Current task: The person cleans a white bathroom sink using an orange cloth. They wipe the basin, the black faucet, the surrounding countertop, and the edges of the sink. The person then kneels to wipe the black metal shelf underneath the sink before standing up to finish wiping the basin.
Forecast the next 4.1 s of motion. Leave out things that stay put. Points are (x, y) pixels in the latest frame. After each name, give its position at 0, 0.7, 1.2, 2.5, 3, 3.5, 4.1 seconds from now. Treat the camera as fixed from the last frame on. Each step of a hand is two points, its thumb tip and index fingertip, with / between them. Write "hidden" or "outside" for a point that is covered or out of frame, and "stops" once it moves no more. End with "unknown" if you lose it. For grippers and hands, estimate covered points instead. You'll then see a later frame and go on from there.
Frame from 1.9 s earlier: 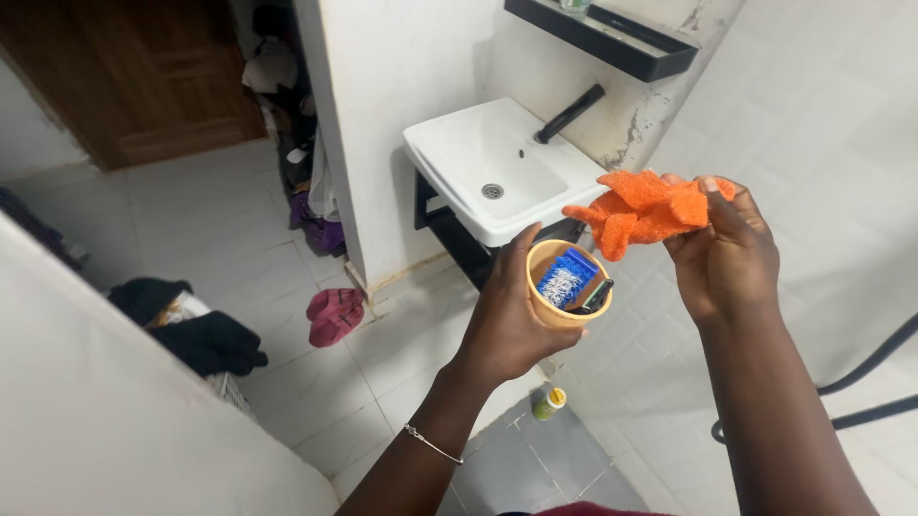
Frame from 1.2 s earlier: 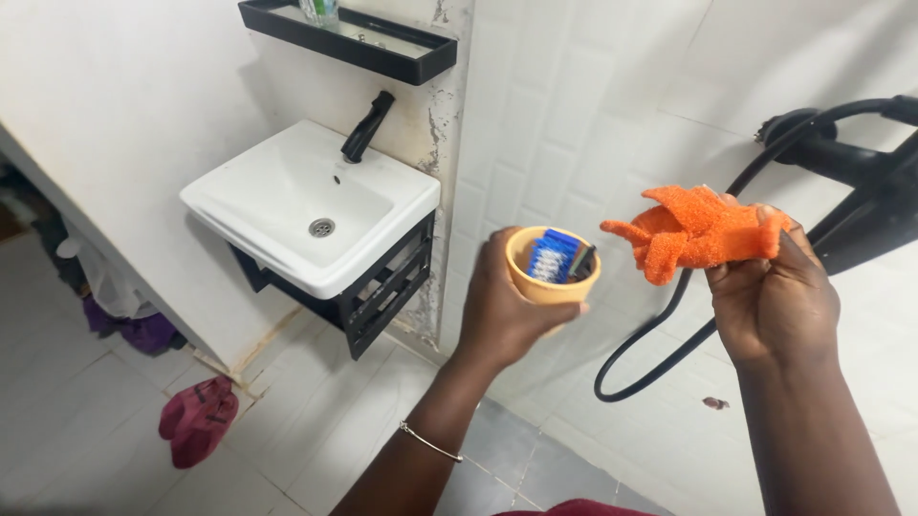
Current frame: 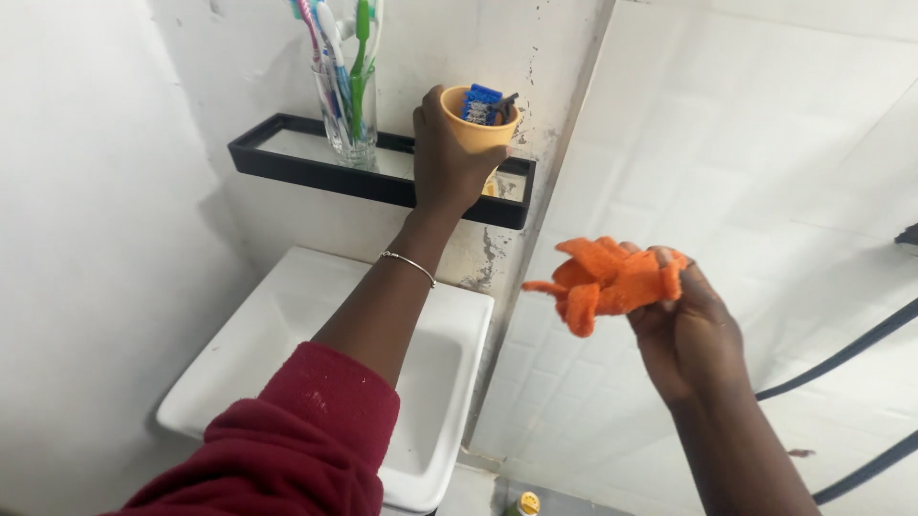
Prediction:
orange cleaning cloth: (605, 282) (435, 311) (334, 320) (402, 222) (422, 246) (362, 281) (378, 281)
yellow plastic cup with toiletries: (476, 136) (490, 116) stops
left hand: (505, 151)/(443, 85) (411, 324)/(427, 325) (321, 301)/(335, 304) (397, 230)/(395, 249) (400, 236)/(400, 250) (402, 239)/(429, 191) (374, 249)/(405, 203)
right hand: (679, 262)/(630, 241) (468, 278)/(451, 276) (360, 294)/(357, 299) (413, 183)/(423, 208) (434, 235)/(430, 238) (394, 269)/(386, 269) (389, 270)/(398, 271)

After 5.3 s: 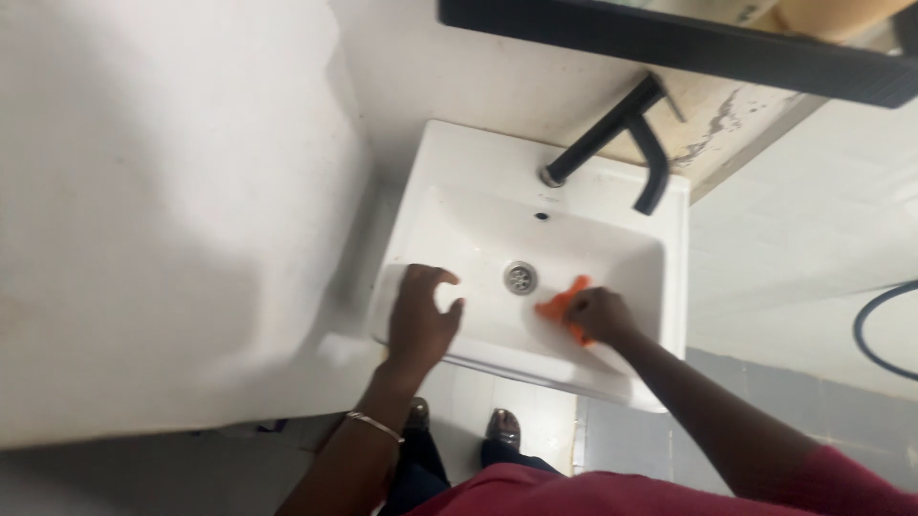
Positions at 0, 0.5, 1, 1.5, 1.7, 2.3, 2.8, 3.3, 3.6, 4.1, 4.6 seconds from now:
orange cleaning cloth: (571, 310) (474, 279) (546, 279) (545, 333) (567, 309) (593, 323) (472, 349) (503, 331) (473, 330) (644, 323) (653, 365)
left hand: (461, 303)/(454, 281) (447, 311)/(443, 263) (457, 281)/(475, 252) (445, 293)/(466, 264) (450, 307)/(466, 262) (456, 322)/(472, 252) (457, 273)/(482, 254) (459, 278)/(479, 257) (461, 278)/(480, 258) (490, 280)/(508, 255) (514, 285)/(527, 262)
right hand: (571, 315)/(569, 320) (451, 291)/(453, 275) (540, 273)/(549, 273) (541, 347)/(553, 349) (548, 320)/(564, 318) (575, 329)/(581, 327) (499, 354)/(487, 343) (504, 338)/(510, 340) (461, 349)/(476, 335) (652, 327)/(634, 316) (659, 394)/(658, 380)

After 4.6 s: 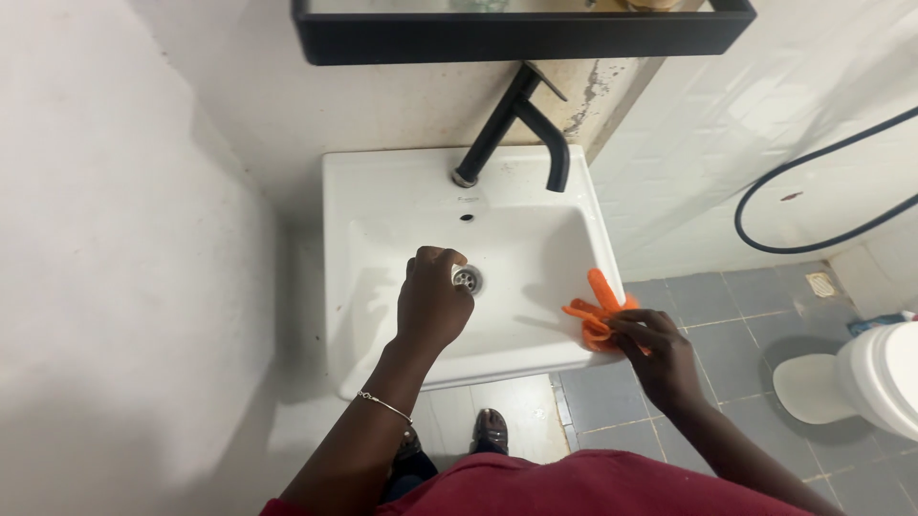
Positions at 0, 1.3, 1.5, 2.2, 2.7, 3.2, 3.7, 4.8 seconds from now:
orange cleaning cloth: (602, 315) (574, 165) (501, 174) (486, 183) (463, 208) (448, 207) (478, 137) (508, 142)
black faucet: (509, 120) (509, 120) (509, 120) (509, 120) (509, 120) (509, 120) (509, 120) (541, 105)
left hand: (455, 292)/(460, 266) (455, 288)/(455, 259) (452, 291)/(451, 261) (450, 286)/(449, 255) (447, 286)/(446, 255) (442, 292)/(441, 260) (437, 291)/(438, 259) (581, 158)/(553, 135)
right hand: (615, 339)/(611, 327) (574, 170)/(594, 146) (505, 183)/(502, 159) (496, 182)/(489, 158) (475, 215)/(465, 202) (462, 193)/(451, 180) (487, 129)/(500, 115) (495, 159)/(501, 148)

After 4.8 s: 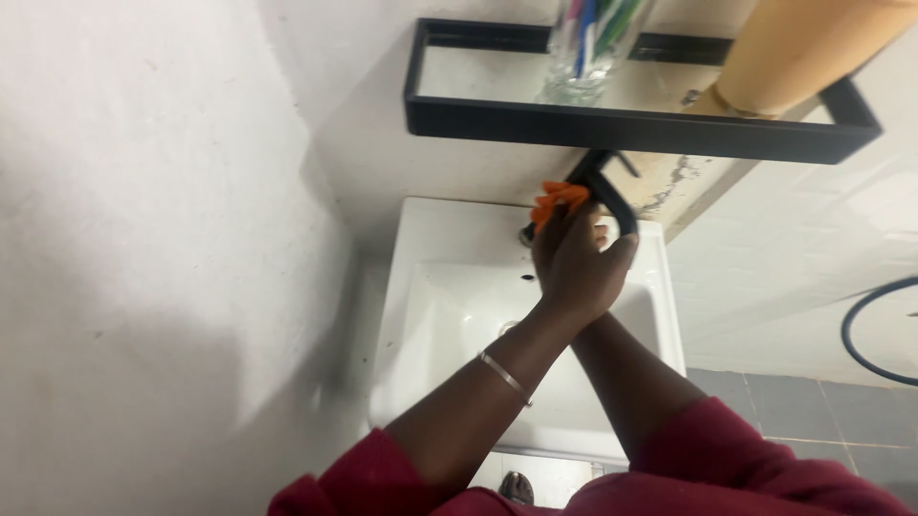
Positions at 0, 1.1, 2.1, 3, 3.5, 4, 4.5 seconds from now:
orange cleaning cloth: (558, 204) (538, 227) (553, 170) (555, 210) (536, 221) (558, 218) (541, 235)
black faucet: (591, 181) (533, 203) (543, 208) (552, 200) stops
left hand: (627, 236)/(601, 208) (520, 223)/(540, 251) (549, 239)/(559, 259) (541, 268)/(545, 263) (544, 262)/(514, 252) (528, 262)/(528, 248) (555, 279)/(499, 255)
right hand: (543, 219)/(551, 209) (559, 196)/(536, 214) (544, 183)/(540, 165) (544, 219)/(557, 223) (539, 188)/(541, 213) (549, 225)/(562, 196) (555, 190)/(519, 210)

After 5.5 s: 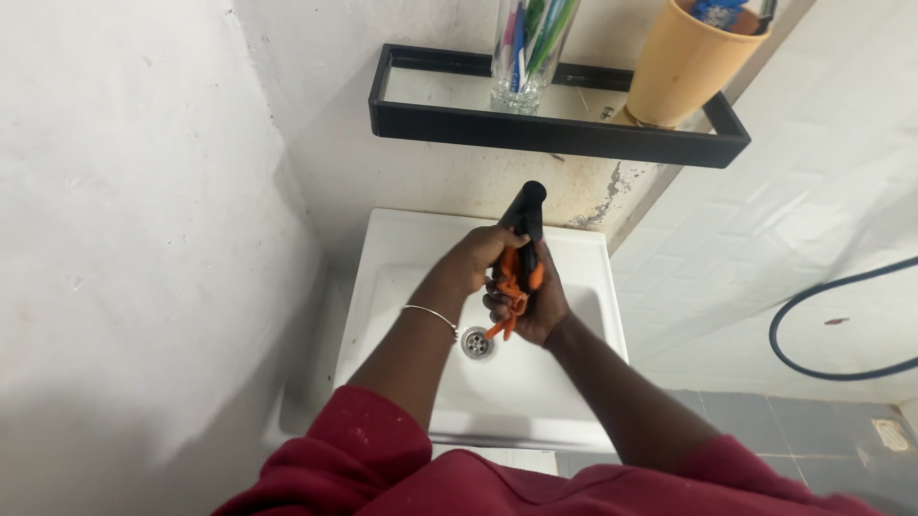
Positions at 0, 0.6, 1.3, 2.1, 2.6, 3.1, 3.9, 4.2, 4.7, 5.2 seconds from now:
orange cleaning cloth: (514, 290) (471, 310) (441, 225) (449, 229) (436, 251) (507, 275) (504, 262) (506, 253) (505, 261) (504, 268)
black faucet: (525, 221) (516, 187) (516, 187) (516, 187) (516, 187) (543, 200) (489, 215) (484, 216) (506, 216) (496, 213)
left hand: (525, 234)/(521, 239) (539, 256)/(514, 228) (417, 300)/(417, 299) (421, 299)/(421, 298) (439, 289)/(437, 289) (533, 226)/(517, 214) (513, 220)/(505, 213) (513, 222)/(506, 214) (519, 218)/(512, 213) (516, 214)/(506, 214)
right hand: (541, 238)/(498, 270) (498, 298)/(483, 305) (416, 237)/(443, 209) (453, 241)/(445, 219) (452, 249)/(446, 242) (515, 282)/(497, 264) (506, 255)/(510, 242) (506, 232)/(507, 216) (497, 266)/(499, 259) (508, 266)/(507, 253)

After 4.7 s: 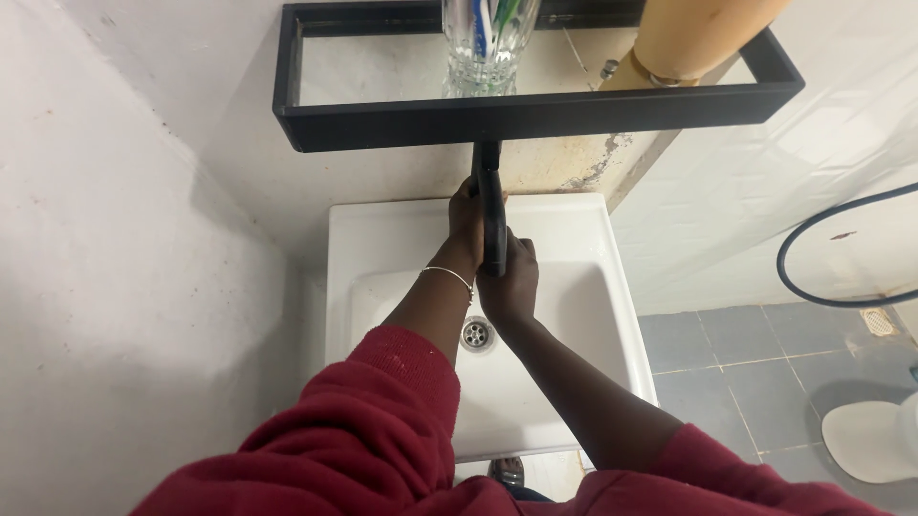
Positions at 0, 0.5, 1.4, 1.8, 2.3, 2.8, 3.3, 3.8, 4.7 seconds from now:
orange cleaning cloth: (494, 247) (494, 259) (488, 257) (415, 237) (328, 268) (322, 415) (347, 390) (445, 460) hidden
black faucet: (489, 198) (476, 195) (494, 183) (519, 162) stops
left hand: (504, 194)/(494, 186) (500, 190)/(488, 188) (498, 201)/(486, 189) (423, 262)/(408, 256) (370, 351)/(364, 346) (345, 360)/(349, 357) (314, 398)/(325, 386) (408, 402)/(416, 395) (432, 392)/(432, 388)
right hand: (486, 258)/(487, 250) (498, 255)/(495, 240) (477, 252)/(484, 242) (421, 236)/(414, 217) (338, 279)/(316, 268) (372, 422)/(360, 403) (362, 428)/(337, 420) (455, 472)/(436, 477) (453, 407)/(444, 402)

